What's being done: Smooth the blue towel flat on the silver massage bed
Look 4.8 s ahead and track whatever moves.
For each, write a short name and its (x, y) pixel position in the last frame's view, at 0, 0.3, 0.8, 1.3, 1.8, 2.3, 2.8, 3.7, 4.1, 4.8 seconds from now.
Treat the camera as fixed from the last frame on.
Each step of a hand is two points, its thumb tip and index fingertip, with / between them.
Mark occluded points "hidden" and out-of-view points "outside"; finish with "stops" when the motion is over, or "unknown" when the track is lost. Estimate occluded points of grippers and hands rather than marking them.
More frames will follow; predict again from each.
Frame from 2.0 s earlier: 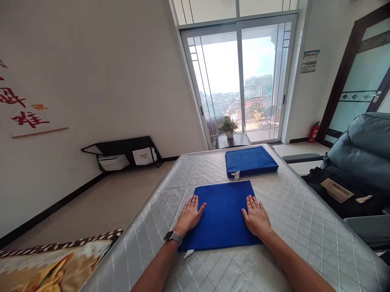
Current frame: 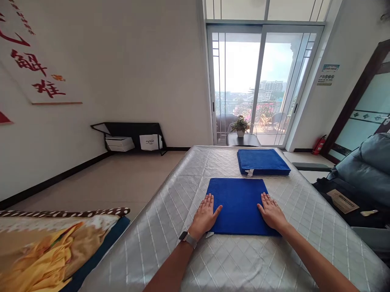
left hand: (221, 208)/(213, 197) (221, 209)/(214, 197) (252, 219)/(246, 202) (260, 225)/(253, 208) (224, 224)/(215, 207) (221, 228)/(212, 211) (222, 229)/(213, 212) (271, 203)/(266, 193) (239, 200)/(233, 190) (224, 197)/(216, 189)
right hand: (259, 206)/(262, 196) (261, 219)/(265, 207) (265, 219)/(268, 207) (265, 221)/(267, 208) (264, 221)/(266, 207) (263, 222)/(265, 209) (257, 203)/(261, 193) (265, 206)/(263, 195) (261, 203)/(263, 193) (259, 204)/(261, 194)

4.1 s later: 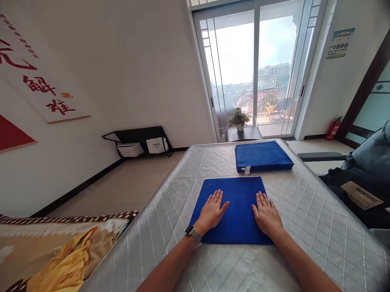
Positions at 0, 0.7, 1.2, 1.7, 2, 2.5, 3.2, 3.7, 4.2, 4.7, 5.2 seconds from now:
left hand: (228, 205)/(223, 193) (211, 203)/(205, 192) (211, 203)/(205, 193) (213, 202)/(206, 192) (223, 195)/(214, 187) (259, 186)/(257, 178) (217, 185)/(212, 179) (218, 185)/(212, 179) (251, 188)/(250, 184) (240, 188)/(235, 179) (212, 190)/(206, 184)
right hand: (254, 206)/(258, 195) (251, 207)/(255, 195) (248, 186)/(252, 178) (250, 186)/(254, 177) (252, 186)/(256, 178) (255, 189)/(255, 179) unknown

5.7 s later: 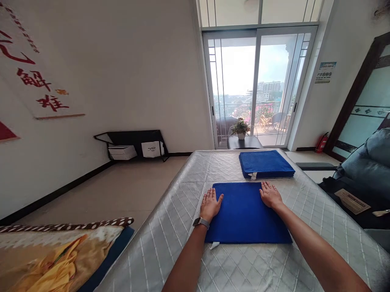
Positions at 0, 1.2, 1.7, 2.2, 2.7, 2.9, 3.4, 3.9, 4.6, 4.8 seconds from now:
left hand: (222, 196)/(214, 190) (271, 218)/(266, 203) (231, 210)/(223, 199) (228, 212)/(220, 200) (227, 213)/(219, 201) (227, 212)/(219, 200) (287, 231)/(281, 213) (235, 230)/(227, 213) (225, 236)/(216, 218) unknown
right hand: (261, 190)/(262, 183) (266, 205)/(268, 195) (266, 205)/(269, 194) (265, 205)/(267, 195) (269, 224)/(271, 210) (271, 223)/(272, 210) (276, 227)/(271, 212) (272, 224)/(272, 210) (270, 225)/(269, 210) (269, 226)/(269, 212)

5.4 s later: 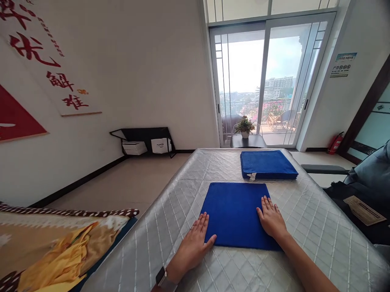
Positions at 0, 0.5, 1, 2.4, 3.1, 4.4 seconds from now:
blue towel with white tag: (238, 213) (240, 212) (241, 212) (238, 213) (246, 212) (238, 211)
left hand: (216, 236)/(208, 217) (268, 218)/(264, 203) (231, 206)/(224, 195) (218, 203)/(212, 194) (251, 196)/(245, 187) (221, 184)/(219, 179)

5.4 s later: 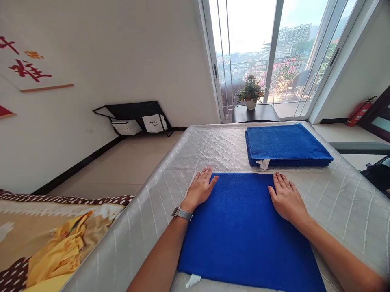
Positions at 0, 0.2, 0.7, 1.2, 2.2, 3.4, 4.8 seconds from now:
blue towel with white tag: (245, 222) (245, 223) (245, 223) (245, 222) (246, 223) (252, 224) (252, 225)
left hand: (216, 179)/(213, 168) (217, 179)/(213, 169) (217, 180)/(213, 169) (218, 180)/(213, 170) (219, 181)/(212, 171) (228, 186)/(219, 174) (225, 198)/(215, 184)

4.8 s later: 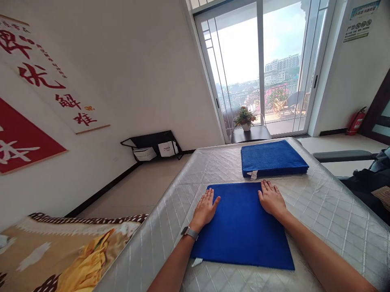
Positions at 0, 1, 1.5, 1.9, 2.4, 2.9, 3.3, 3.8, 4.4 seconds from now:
blue towel with white tag: (240, 220) (233, 220) (234, 220) (237, 222) (238, 221) (237, 220) (233, 221) (228, 225) (233, 223)
left hand: (219, 199)/(213, 191) (213, 201)/(207, 192) (215, 201)/(210, 192) (235, 209)/(234, 197) (254, 212)/(249, 198) (215, 212)/(210, 200) (212, 214)/(207, 200) (211, 215)/(205, 202) (228, 229)/(222, 210)
right hand: (260, 193)/(262, 182) (256, 197)/(258, 185) (256, 217)/(263, 203) (260, 216)/(266, 202) (263, 217)/(267, 203) unknown

